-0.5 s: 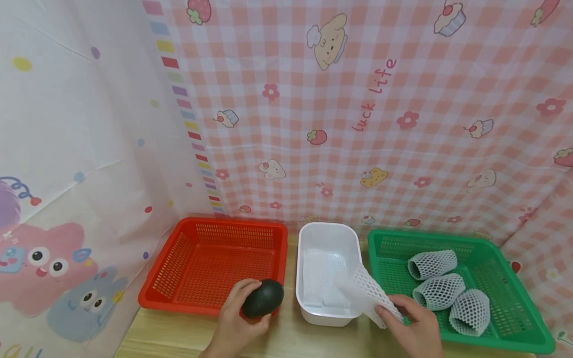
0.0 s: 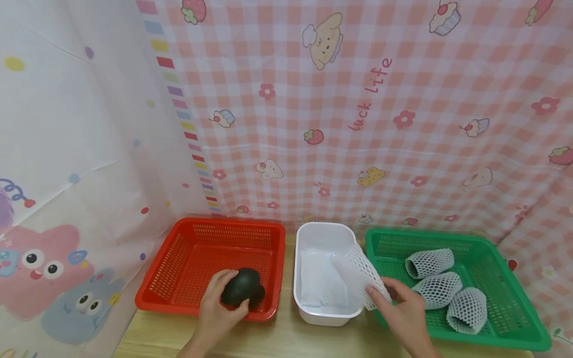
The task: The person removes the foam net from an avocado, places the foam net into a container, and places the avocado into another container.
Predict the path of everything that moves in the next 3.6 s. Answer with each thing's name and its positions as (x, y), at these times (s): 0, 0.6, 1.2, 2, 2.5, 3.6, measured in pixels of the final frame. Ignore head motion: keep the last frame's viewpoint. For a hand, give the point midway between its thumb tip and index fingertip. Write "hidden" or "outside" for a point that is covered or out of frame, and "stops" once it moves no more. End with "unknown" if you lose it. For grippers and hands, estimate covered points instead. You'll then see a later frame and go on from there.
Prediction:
dark avocado: (240, 286) (220, 274) (217, 274) (217, 275) (219, 279) (217, 283)
white foam net: (360, 276) (349, 261) (344, 257) (336, 277) stops
left hand: (245, 283) (225, 269) (222, 270) (223, 269) (223, 271) (220, 277)
right hand: (365, 279) (352, 266) (349, 260) (376, 265) (402, 266) (448, 278)

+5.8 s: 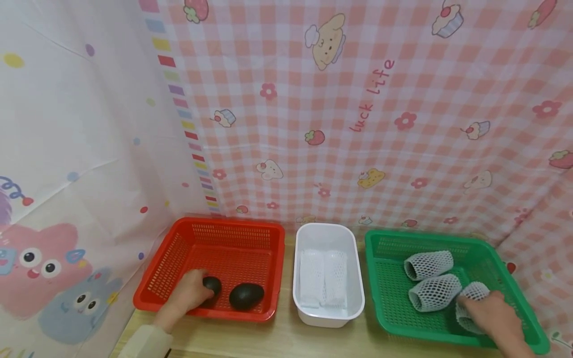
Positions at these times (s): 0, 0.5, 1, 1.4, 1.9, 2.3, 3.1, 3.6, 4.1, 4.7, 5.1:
white foam net: (472, 303) (478, 290) (470, 279) (463, 275) (447, 275) (427, 284) (394, 304) (380, 319) (357, 338) (336, 347) (328, 350)
dark avocado: (472, 303) (479, 290) (471, 279) (464, 276) (449, 277) (429, 285) (395, 306) (381, 322) (360, 341) (339, 350) (331, 352)
left hand: (213, 277) (213, 266) (217, 260) (222, 259) (230, 260) (239, 266) (254, 280) (267, 294) (281, 310) (297, 329) (300, 335)
right hand: (469, 297) (473, 281) (463, 270) (455, 266) (440, 267) (420, 276) (388, 296) (371, 313) (352, 330) (335, 342) (328, 347)

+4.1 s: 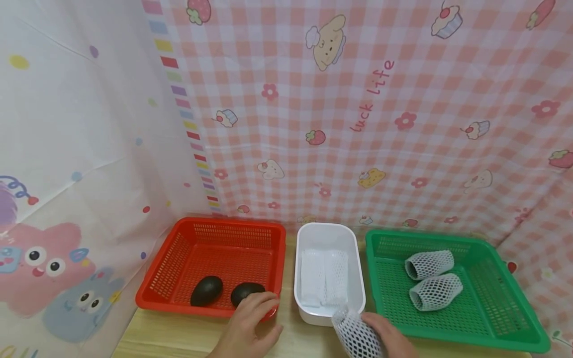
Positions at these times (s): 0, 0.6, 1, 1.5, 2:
white foam net: (358, 336) (337, 345) (329, 348) (324, 348) (320, 351)
dark avocado: (361, 339) (340, 348) (332, 350) (327, 351) (322, 353)
left hand: (282, 308) (298, 328) (301, 334) (303, 339) (306, 344)
right hand: (353, 328) (336, 340) (328, 346) stops

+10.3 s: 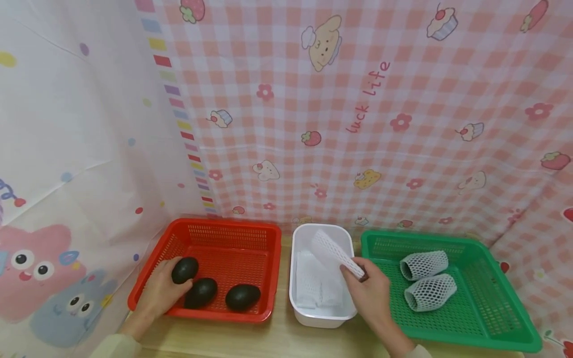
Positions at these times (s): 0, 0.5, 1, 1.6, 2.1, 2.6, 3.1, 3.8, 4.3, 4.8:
white foam net: (336, 253) (335, 247) (323, 276) stops
dark avocado: (184, 271) (185, 272) (184, 274) (183, 276) (183, 280) (183, 280) (184, 280) (181, 282) (181, 286) (177, 290)
left hand: (191, 265) (190, 268) (190, 269) (189, 273) (188, 274) (187, 273) (187, 273) (186, 276) (185, 274) (186, 261)
right hand: (342, 260) (339, 252) (327, 257) (363, 254) (386, 262) (407, 276) (417, 285) (419, 294) (419, 293) (421, 289)

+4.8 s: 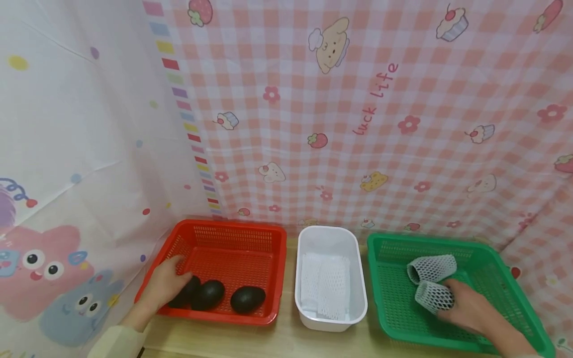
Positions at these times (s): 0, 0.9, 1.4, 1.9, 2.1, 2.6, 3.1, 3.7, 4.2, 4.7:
avocado in white foam net: (436, 297) (439, 287) (428, 295) (413, 310) (405, 316) (389, 324) (374, 337) (355, 348) (343, 352) (338, 352)
left hand: (192, 262) (207, 257) (219, 263) (234, 274) (241, 279) (257, 295) (270, 309) (282, 323) (296, 333) (303, 340)
right hand: (429, 293) (432, 281) (417, 287) (402, 296) (395, 300) (382, 310) (369, 322) (356, 333) (344, 337) unknown

